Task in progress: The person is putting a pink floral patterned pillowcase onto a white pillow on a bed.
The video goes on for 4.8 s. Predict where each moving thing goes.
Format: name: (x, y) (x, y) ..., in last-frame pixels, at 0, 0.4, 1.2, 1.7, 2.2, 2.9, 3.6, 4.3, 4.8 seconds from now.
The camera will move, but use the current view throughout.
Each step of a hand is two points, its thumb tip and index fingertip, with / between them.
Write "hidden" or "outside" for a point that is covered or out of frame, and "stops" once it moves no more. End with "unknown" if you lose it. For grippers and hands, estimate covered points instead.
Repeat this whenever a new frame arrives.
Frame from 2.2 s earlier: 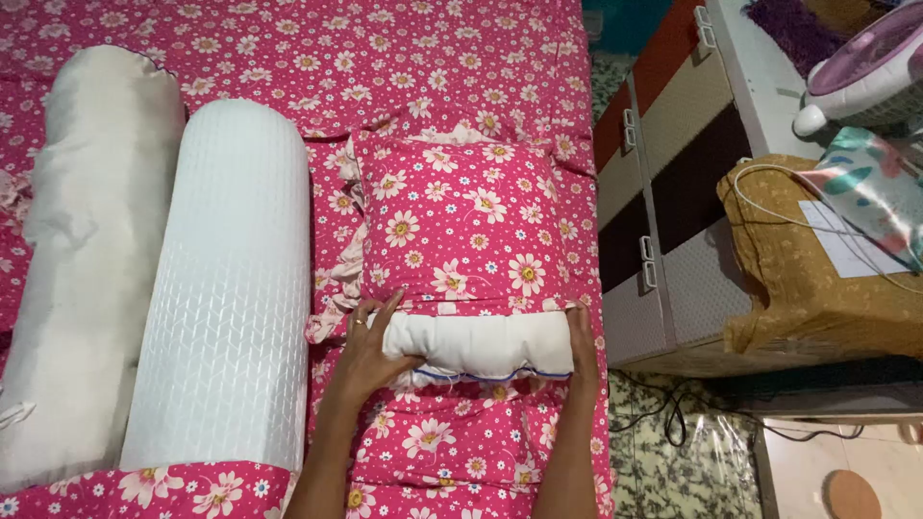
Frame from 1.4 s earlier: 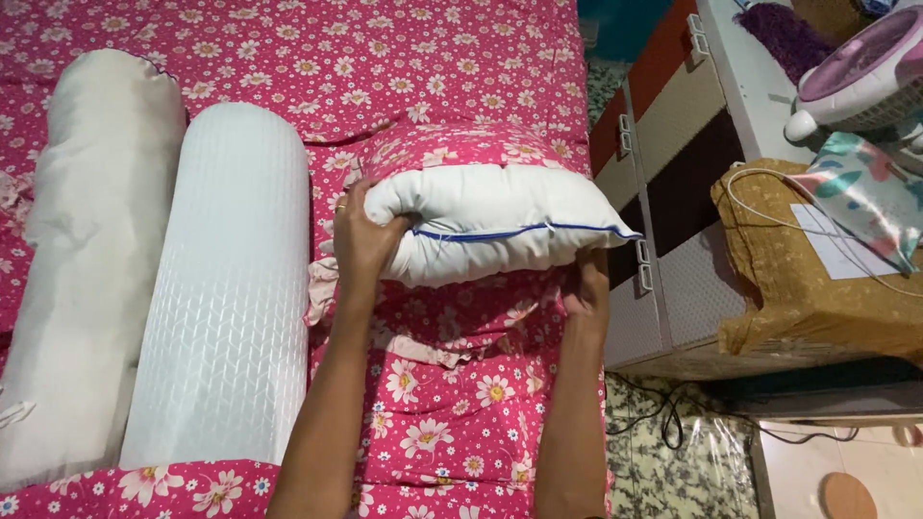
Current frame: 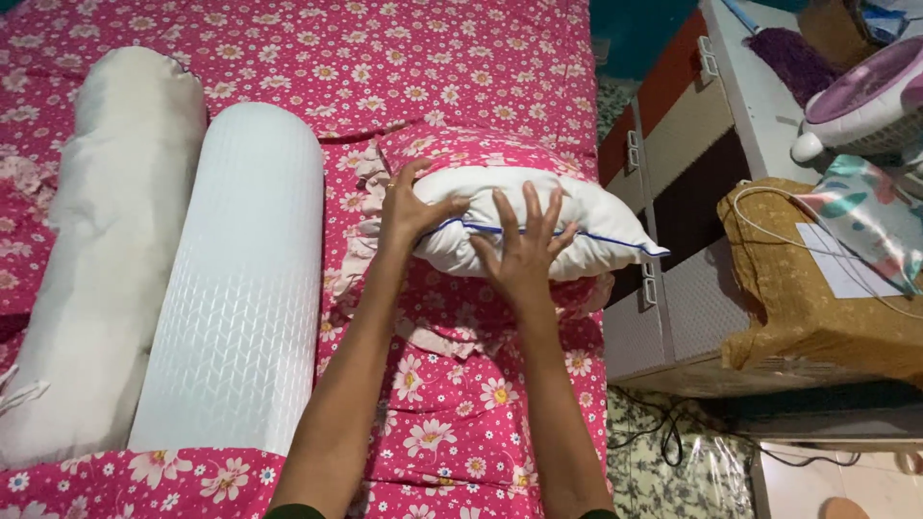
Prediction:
white pillow with blue piping: (526, 223) (519, 196) (517, 208) (521, 209) (536, 206) (556, 204) (551, 209) (547, 218) (542, 221)
pink floral ruffled pillowcase: (469, 288) (460, 272) (459, 277) (464, 280) (475, 273) (475, 257) (466, 253) (465, 250) (462, 258)
left hand: (465, 207)/(427, 164) (392, 210)/(380, 193) (362, 225)/(352, 200) (382, 240)/(383, 228) (420, 216)/(410, 204) (438, 216)/(436, 179) (442, 209)/(433, 187) (445, 226)/(425, 185) (443, 250)/(415, 211)
right hand: (468, 240)/(494, 195) (488, 202)/(502, 147) (485, 208)/(503, 160) (487, 212)/(506, 161) (509, 206)/(530, 155) (523, 203)/(510, 193) (504, 205)/(529, 143) (516, 204)/(535, 147) (505, 207)/(525, 146)

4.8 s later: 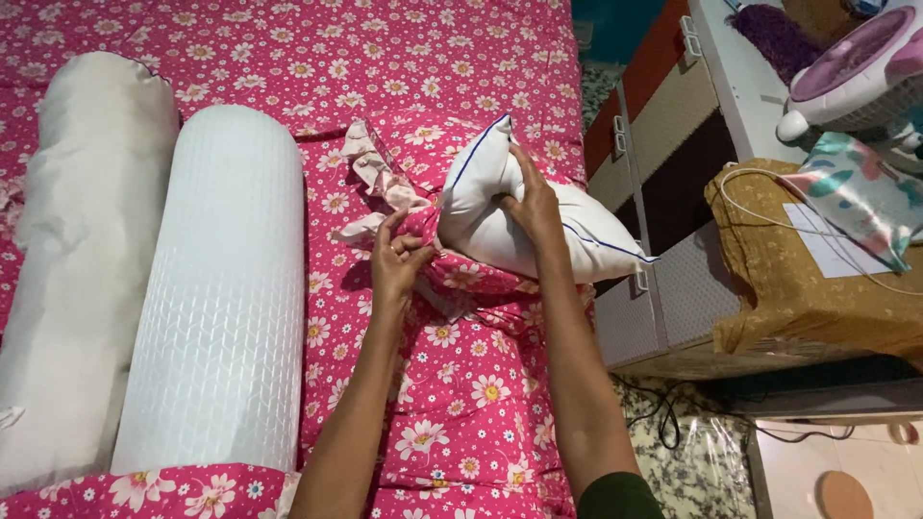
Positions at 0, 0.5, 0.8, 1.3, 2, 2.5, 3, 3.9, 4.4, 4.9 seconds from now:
white pillow with blue piping: (534, 216) (524, 229) (518, 239) (498, 266) (488, 277) (495, 280) (487, 291) (476, 269) (470, 270) (473, 275)
pink floral ruffled pillowcase: (454, 257) (456, 261) (460, 263) (461, 215) (453, 221) (454, 224) (453, 227) (452, 218) stops
left hand: (434, 250)/(404, 211) (419, 238)/(395, 209) (407, 227)/(381, 201) (386, 257)/(370, 231) (376, 266)/(362, 251) (375, 284)/(371, 257) (378, 288)/(377, 276) (354, 254)/(354, 244) (458, 293)/(473, 258) (448, 276)/(465, 259)
right hand: (496, 203)/(514, 141) (481, 223)/(489, 165) (464, 242)/(463, 205) (432, 270)/(426, 267) (418, 304)/(416, 297) (434, 284)/(435, 291) (464, 260)/(461, 266) (492, 289)/(488, 279) (480, 287)/(480, 278) (473, 310)/(479, 284)

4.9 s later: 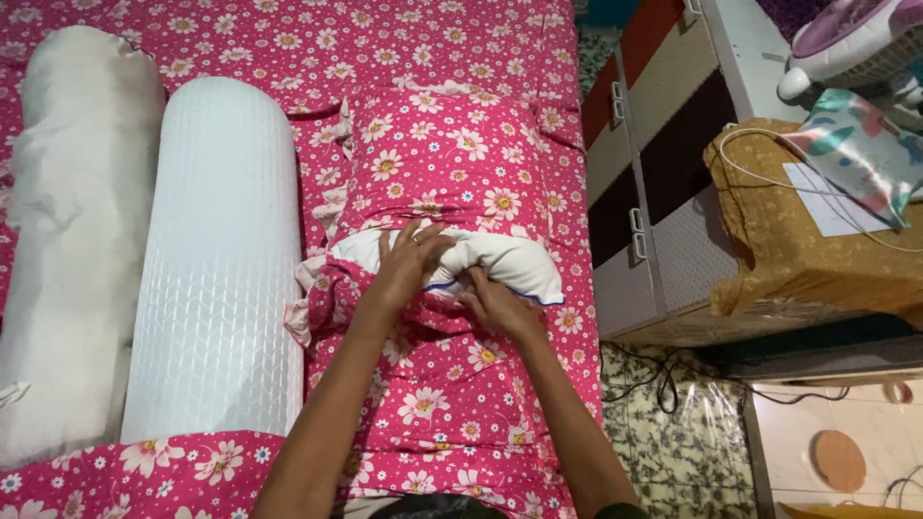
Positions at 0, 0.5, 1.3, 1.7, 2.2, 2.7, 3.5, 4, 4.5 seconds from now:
white pillow with blue piping: (461, 259) (464, 262) (474, 259) (458, 256) (434, 259) (435, 261) (433, 260) (415, 252) (397, 233)
left hand: (436, 261)/(454, 242) (438, 255)/(451, 245) (433, 276)/(460, 236) (541, 265)/(568, 249) (497, 279)/(494, 279) (527, 296)/(547, 265) (510, 307)/(512, 285) (503, 258)/(503, 267) (514, 239)/(510, 162)
right hand: (463, 294)/(469, 269) (476, 286)/(472, 267) (522, 317)/(521, 293) (527, 315)/(528, 292) (532, 283)/(530, 268) (535, 308)/(536, 280) (555, 285)/(551, 273) (530, 279)/(532, 289) (562, 216)/(556, 223)

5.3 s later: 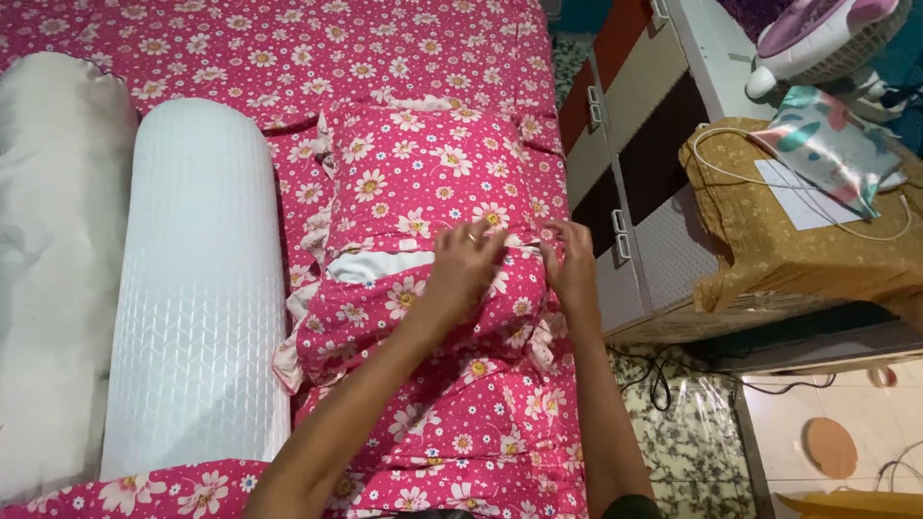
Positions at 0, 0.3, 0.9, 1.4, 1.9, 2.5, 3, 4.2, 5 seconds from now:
white pillow with blue piping: (392, 264) (395, 265) (383, 266) (407, 262) (403, 264) (436, 271) (450, 269) hidden hidden
left hand: (499, 257)/(508, 233) (500, 291)/(526, 267) (512, 299)/(513, 271) (405, 268)/(406, 242) (396, 280)/(381, 238) (427, 290)/(428, 274) (431, 295)/(438, 276) (433, 253)/(423, 232) (362, 278)/(339, 278)
right hand: (541, 242)/(546, 225) (546, 248)/(545, 239) (560, 269)/(554, 257) (549, 275)/(549, 259) (534, 270)/(547, 237) (522, 285)/(527, 234) (530, 281)/(535, 266) (507, 249)/(517, 260) (512, 253)/(520, 263)

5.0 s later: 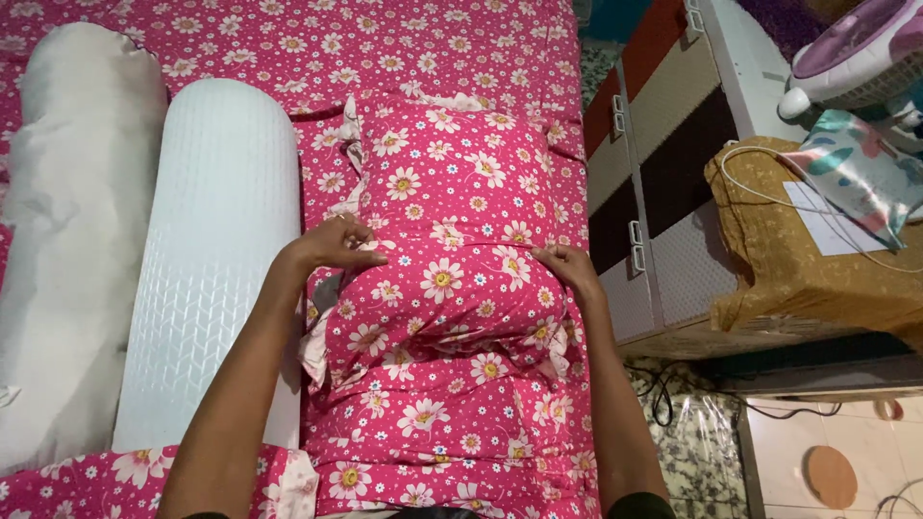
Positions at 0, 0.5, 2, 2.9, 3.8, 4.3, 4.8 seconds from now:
left hand: (384, 265)/(360, 264) (406, 217)/(392, 224) (448, 217)/(441, 208) (446, 233)/(428, 222) (468, 284)/(506, 241) (476, 228)/(511, 214) (455, 309)/(472, 250)
right hand: (534, 252)/(540, 263) (542, 257)/(543, 266) (512, 228)/(514, 231) (576, 248)/(567, 252) (583, 298)/(576, 266) (550, 308)/(589, 261) (618, 318)/(636, 290)

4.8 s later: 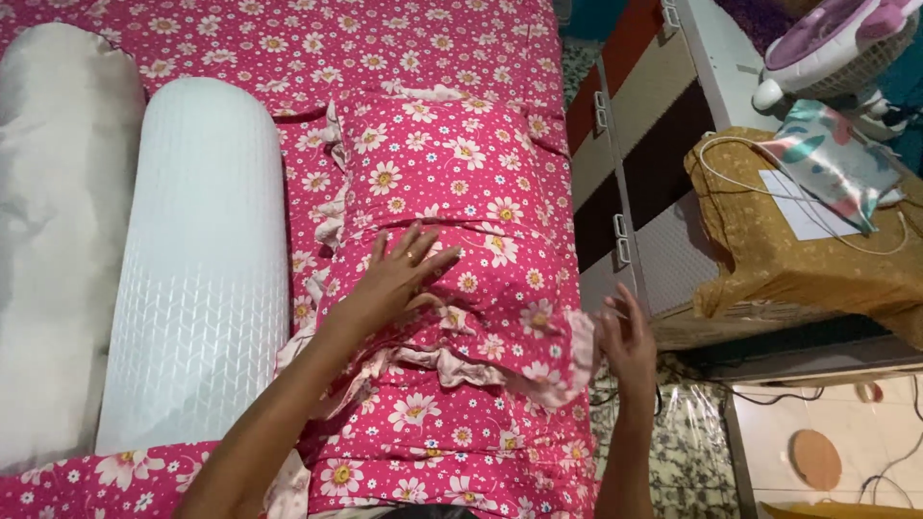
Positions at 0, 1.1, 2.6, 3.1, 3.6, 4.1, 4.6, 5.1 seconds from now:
pink floral ruffled pillowcase: (444, 242) (433, 235) (427, 258) (425, 252) (429, 253) (434, 251) (436, 255) (480, 67)
left hand: (441, 309)/(457, 250) (344, 351)/(393, 323) (425, 238)/(400, 209) (408, 221)/(373, 191) (390, 204)/(349, 186) (383, 199)/(334, 188) (371, 205)/(365, 203) (382, 136)/(369, 129)
right hand: (603, 314)/(620, 287) (525, 358)/(514, 342) (463, 249)/(478, 213) (459, 224)/(465, 196) (499, 204)/(518, 187) (507, 198)/(535, 217) (494, 201)/(536, 196) (569, 78)/(602, 9)

